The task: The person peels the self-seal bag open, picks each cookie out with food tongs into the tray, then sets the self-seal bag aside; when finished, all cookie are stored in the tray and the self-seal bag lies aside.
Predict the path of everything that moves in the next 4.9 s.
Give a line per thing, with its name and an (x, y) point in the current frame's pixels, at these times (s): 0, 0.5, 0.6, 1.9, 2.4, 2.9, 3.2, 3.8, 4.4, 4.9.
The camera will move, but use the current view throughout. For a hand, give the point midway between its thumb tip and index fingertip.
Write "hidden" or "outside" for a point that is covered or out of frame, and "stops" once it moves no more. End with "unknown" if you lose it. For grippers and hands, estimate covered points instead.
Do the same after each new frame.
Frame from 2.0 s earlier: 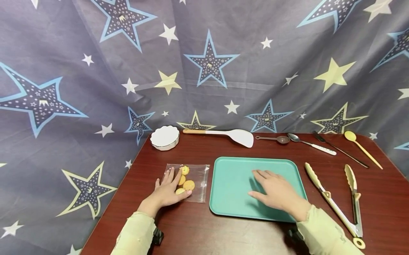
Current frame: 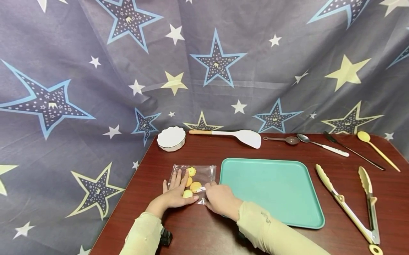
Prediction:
right hand: (203, 196) (203, 197) (203, 197) (208, 189) (209, 187) (209, 186) (209, 184) (209, 182) (209, 178) (210, 174)

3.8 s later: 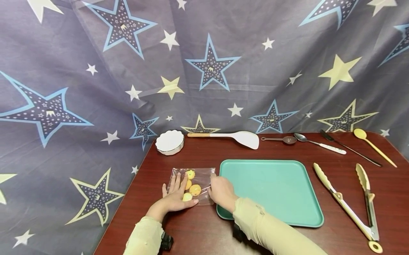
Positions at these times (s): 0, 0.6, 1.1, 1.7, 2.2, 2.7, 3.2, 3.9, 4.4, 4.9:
right hand: (208, 184) (208, 180) (208, 176) (207, 179) (209, 176) (209, 174) (213, 173) (213, 174) (212, 176) (211, 178)

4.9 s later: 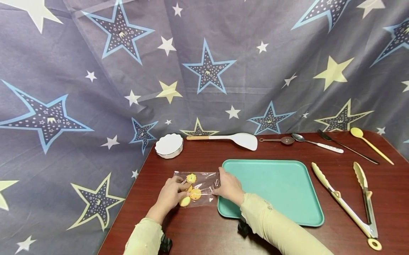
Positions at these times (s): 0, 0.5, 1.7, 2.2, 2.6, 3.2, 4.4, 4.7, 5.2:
yellow-tipped food tongs: (353, 200) (353, 200) (353, 200) (353, 200) (353, 200) (353, 199) (337, 177) (311, 178) (278, 180)
right hand: (211, 179) (212, 179) (257, 169) (315, 175) (353, 183) (350, 202) (331, 185) (306, 179) (274, 181)

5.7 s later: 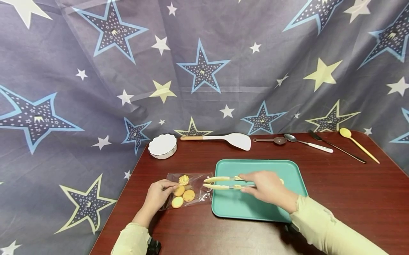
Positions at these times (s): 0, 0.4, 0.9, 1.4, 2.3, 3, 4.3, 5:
yellow-tipped food tongs: (240, 183) (228, 185) (220, 187) (217, 187) (249, 176) (262, 172) (229, 187) (214, 187)
round golden cookie: (189, 196) (189, 196) (189, 196) (188, 195) (214, 176) (231, 170) stops
right hand: (235, 183) (223, 184) (216, 186) (214, 187) (245, 175) (257, 171) (224, 187) (209, 186)

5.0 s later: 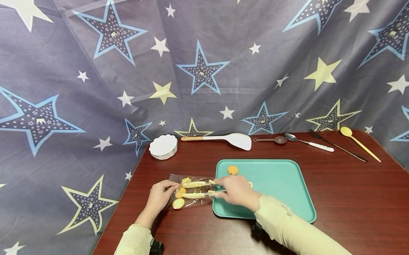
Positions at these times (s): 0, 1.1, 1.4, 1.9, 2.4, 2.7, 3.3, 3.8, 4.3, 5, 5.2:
yellow-tipped food tongs: (215, 188) (210, 189) (211, 189) (215, 189) (216, 190) (224, 190) (265, 178) (285, 177) (275, 176) (231, 189) (225, 189)
round golden cookie: (181, 192) (181, 192) (182, 191) (184, 192) (185, 193) (191, 191) (226, 172) (250, 170) stops
right hand: (210, 187) (205, 188) (207, 188) (211, 188) (211, 190) (219, 189) (260, 178) (280, 178) (270, 177) (227, 189) (220, 189)

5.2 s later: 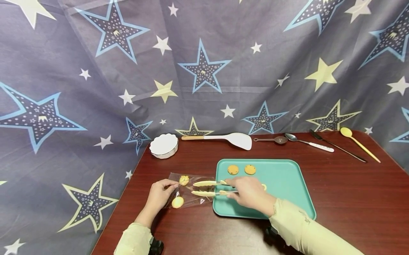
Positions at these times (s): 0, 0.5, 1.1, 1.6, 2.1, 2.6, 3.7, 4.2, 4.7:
yellow-tipped food tongs: (226, 188) (217, 188) (211, 191) (209, 189) (214, 189) (221, 192) (252, 186) (296, 177) (295, 179)
yellow scalloped cookie: (184, 181) (184, 181) (184, 181) (183, 182) (185, 183) (193, 188) (219, 178) (264, 166) (265, 169)
right hand: (221, 188) (213, 188) (209, 194) (207, 193) (211, 193) (217, 193) (248, 186) (290, 179) (289, 180)

